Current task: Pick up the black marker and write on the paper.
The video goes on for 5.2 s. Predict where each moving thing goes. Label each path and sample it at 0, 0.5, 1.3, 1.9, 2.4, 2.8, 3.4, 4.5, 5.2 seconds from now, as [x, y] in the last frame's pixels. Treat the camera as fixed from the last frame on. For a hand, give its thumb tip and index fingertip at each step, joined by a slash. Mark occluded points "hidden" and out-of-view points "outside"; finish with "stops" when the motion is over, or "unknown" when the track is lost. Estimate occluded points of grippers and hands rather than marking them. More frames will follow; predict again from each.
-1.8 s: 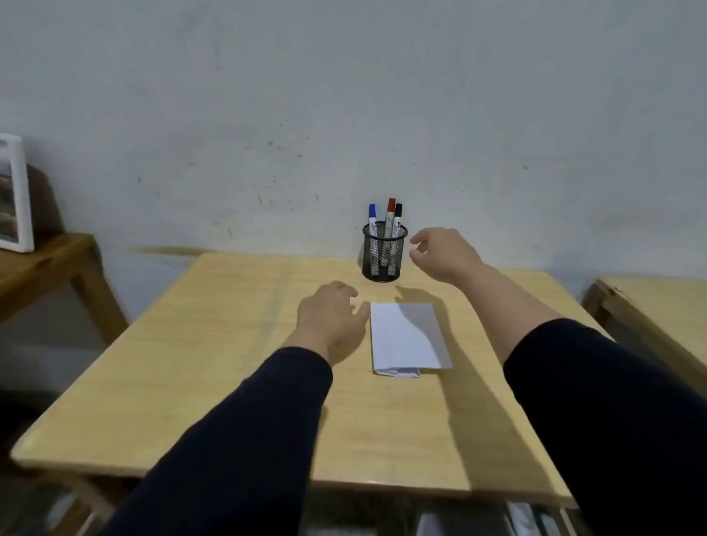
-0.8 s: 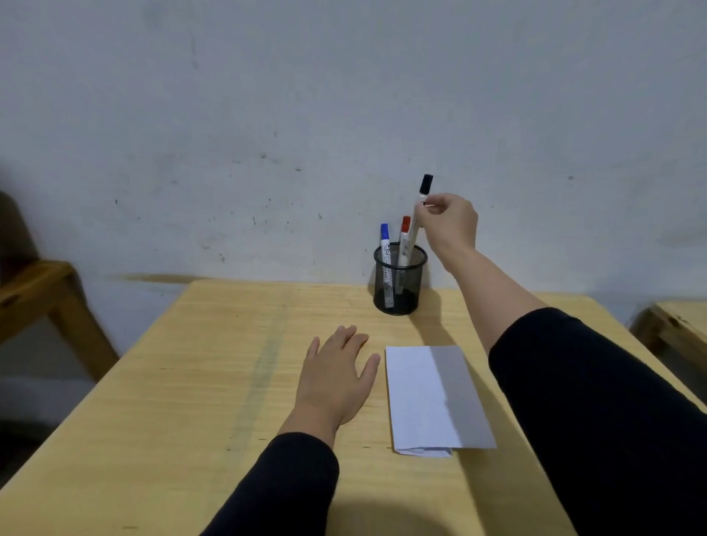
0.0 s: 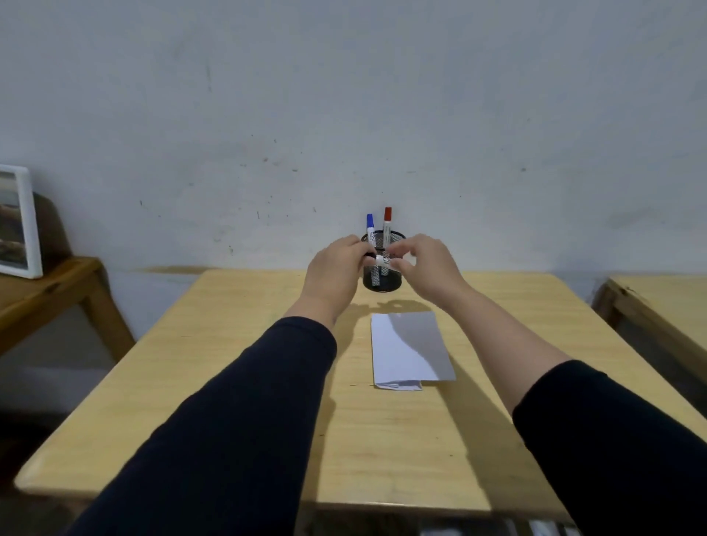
black marker: [389, 263] [411, 262] [410, 255] [411, 279] [403, 289] [400, 291] [416, 272] [420, 247] [417, 247]
black marker cap: [369, 256] [363, 268] [354, 284] [358, 310] [358, 310] [358, 310] [358, 310] [367, 257] [365, 253]
left hand: [372, 251]/[371, 251] [370, 262]/[377, 268] [358, 286]/[352, 288] [367, 312]/[343, 296] [371, 324]/[341, 300] [372, 325]/[341, 300] [366, 305]/[360, 276] [366, 261]/[369, 254] [367, 255]/[373, 249]
right hand: [393, 256]/[386, 249] [395, 256]/[385, 270] [399, 253]/[390, 266] [383, 281]/[381, 281] [379, 289]/[378, 303] [378, 293]/[377, 309] [391, 275]/[386, 278] [389, 249]/[390, 252] [387, 252]/[391, 243]

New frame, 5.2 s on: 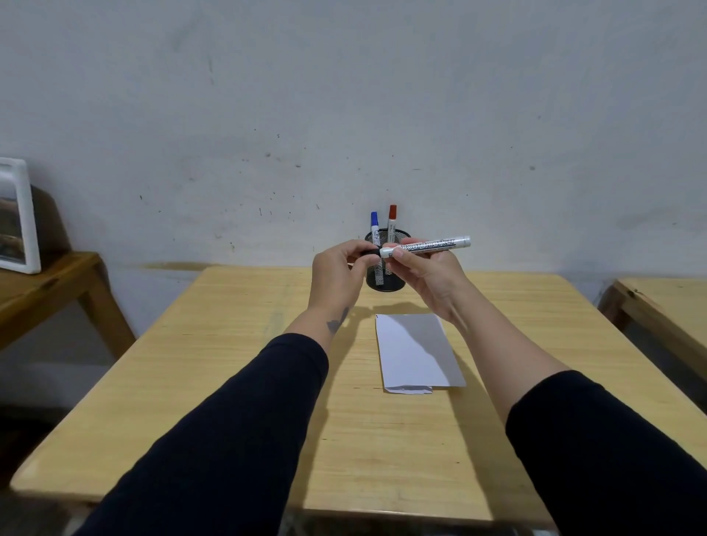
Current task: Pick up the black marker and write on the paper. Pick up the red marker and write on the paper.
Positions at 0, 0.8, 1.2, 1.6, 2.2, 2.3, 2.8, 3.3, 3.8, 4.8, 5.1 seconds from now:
black marker: [424, 246] [403, 227] [402, 217] [402, 245] stops
red marker: [391, 232] [391, 232] [391, 232] [391, 232] [381, 228] [380, 222] [389, 195] [397, 259] [413, 234] [426, 234] [415, 254]
black marker cap: [372, 253] [385, 205] [405, 191] [406, 237] stops
red marker cap: [392, 211] [392, 211] [392, 211] [392, 211] [382, 212] [380, 209] [391, 166] [382, 247] [369, 236] [347, 303] [353, 314]
left hand: [374, 255]/[379, 249] [368, 283]/[355, 256] [361, 316]/[345, 293] [362, 314]/[346, 291] [362, 314]/[346, 291] [361, 312]/[345, 289] [363, 314]/[346, 291] [376, 255]/[376, 227] [373, 239]/[378, 235] [341, 314]/[346, 310] [354, 316]/[351, 299]
right hand: [393, 251]/[398, 242] [398, 223]/[398, 222] [401, 216]/[404, 212] [403, 230]/[415, 220] [387, 222]/[387, 222] [386, 222]/[389, 220] [393, 177]/[394, 175] [392, 254]/[388, 248] [410, 238]/[401, 255] [409, 236]/[409, 241] [399, 256]/[401, 262]

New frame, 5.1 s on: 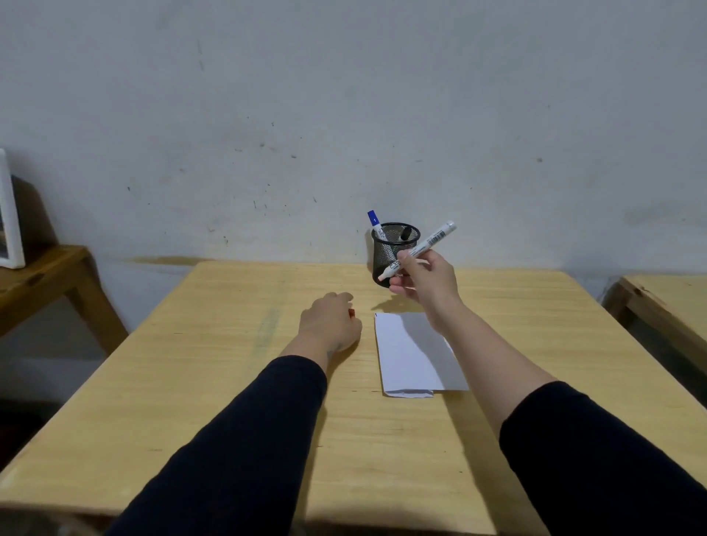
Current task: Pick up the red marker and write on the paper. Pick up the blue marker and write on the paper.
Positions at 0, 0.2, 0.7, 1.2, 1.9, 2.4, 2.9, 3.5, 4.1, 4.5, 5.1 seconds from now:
red marker: [418, 251] [418, 268] [417, 288] [410, 289] [420, 275] [430, 266] [439, 219] [436, 243] [400, 258] [416, 204] [401, 223]
red marker cap: [351, 313] [353, 316] [353, 316] [353, 316] [353, 316] [354, 287] [374, 228] [379, 252] [372, 248] [410, 178] [400, 202]
left hand: [353, 314]/[349, 296] [374, 318]/[345, 304] [380, 327]/[345, 297] [380, 328]/[345, 296] [370, 316]/[361, 282] [359, 289]/[356, 284] [375, 231]/[381, 226] [384, 254]/[390, 248] [371, 250]/[377, 246] [363, 300]/[353, 269] [409, 262]/[386, 239]
right hand: [400, 252]/[402, 258] [397, 265]/[402, 276] [389, 286]/[389, 300] [384, 290]/[387, 304] [391, 278]/[388, 281] [400, 268]/[408, 265] [404, 224]/[418, 216] [396, 252]/[408, 237] [399, 258]/[393, 241] [412, 204]/[414, 201] [399, 222]/[402, 219]

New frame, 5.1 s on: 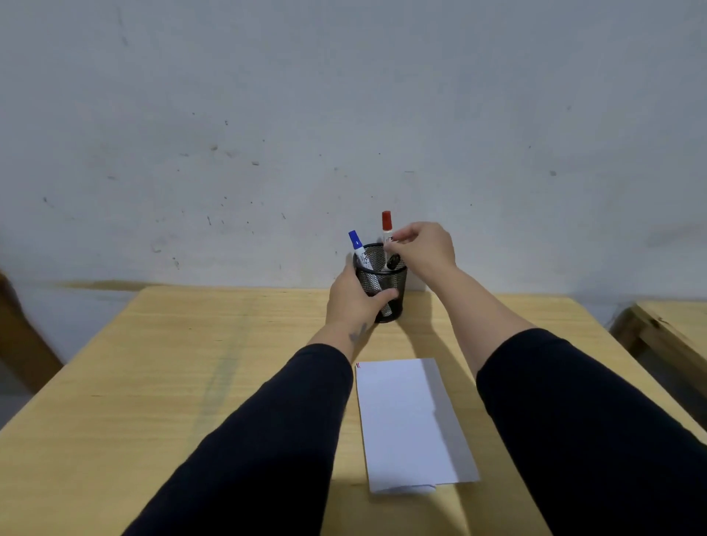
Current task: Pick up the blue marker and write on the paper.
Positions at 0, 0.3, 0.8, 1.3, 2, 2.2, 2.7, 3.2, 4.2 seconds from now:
red marker: [388, 246] [389, 251] [375, 258] stops
blue marker: [367, 265] [367, 265] [366, 260] [392, 207] [420, 312] [429, 321] [447, 295] [421, 325] [399, 334]
red marker cap: [387, 220] [386, 227] [363, 232] stops
blue marker cap: [355, 239] [355, 239] [355, 239] [360, 168] [365, 300] [368, 323] [331, 364] [338, 375] [338, 375]
left hand: [397, 293]/[370, 263] [397, 292]/[370, 262] [394, 290]/[370, 265] [351, 229]/[341, 195] [376, 298]/[372, 293] [372, 321]/[380, 321] [332, 375]/[331, 371] [369, 380]/[324, 341] [370, 385]/[327, 338]
right hand: [385, 244]/[388, 240] [389, 247]/[395, 232] [361, 255]/[366, 252] [373, 178]/[362, 170] [412, 283]/[389, 317] [410, 303]/[385, 327] [418, 289]/[408, 302] [382, 322]/[384, 327] [370, 335]/[369, 351]

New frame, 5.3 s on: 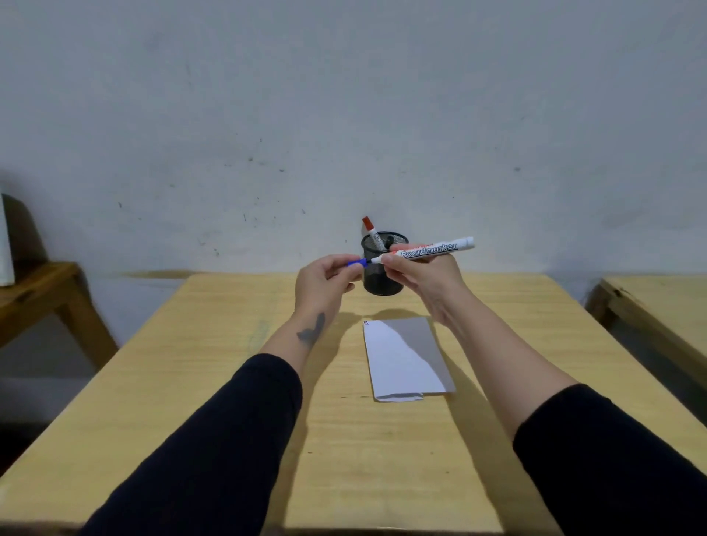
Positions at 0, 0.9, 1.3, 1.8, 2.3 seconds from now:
blue marker: [422, 251] [405, 242] [391, 260] [403, 202] [386, 239]
blue marker cap: [357, 263] [353, 245] [362, 249] [409, 172] [382, 222]
left hand: [358, 266]/[361, 259] [353, 246]/[361, 242] [362, 247]/[366, 235] [385, 284]/[357, 256] [402, 269]/[380, 244]
right hand: [383, 260]/[391, 250] [386, 247]/[422, 230] [387, 268]/[381, 256] [400, 201]/[403, 189] [393, 242]/[393, 228]

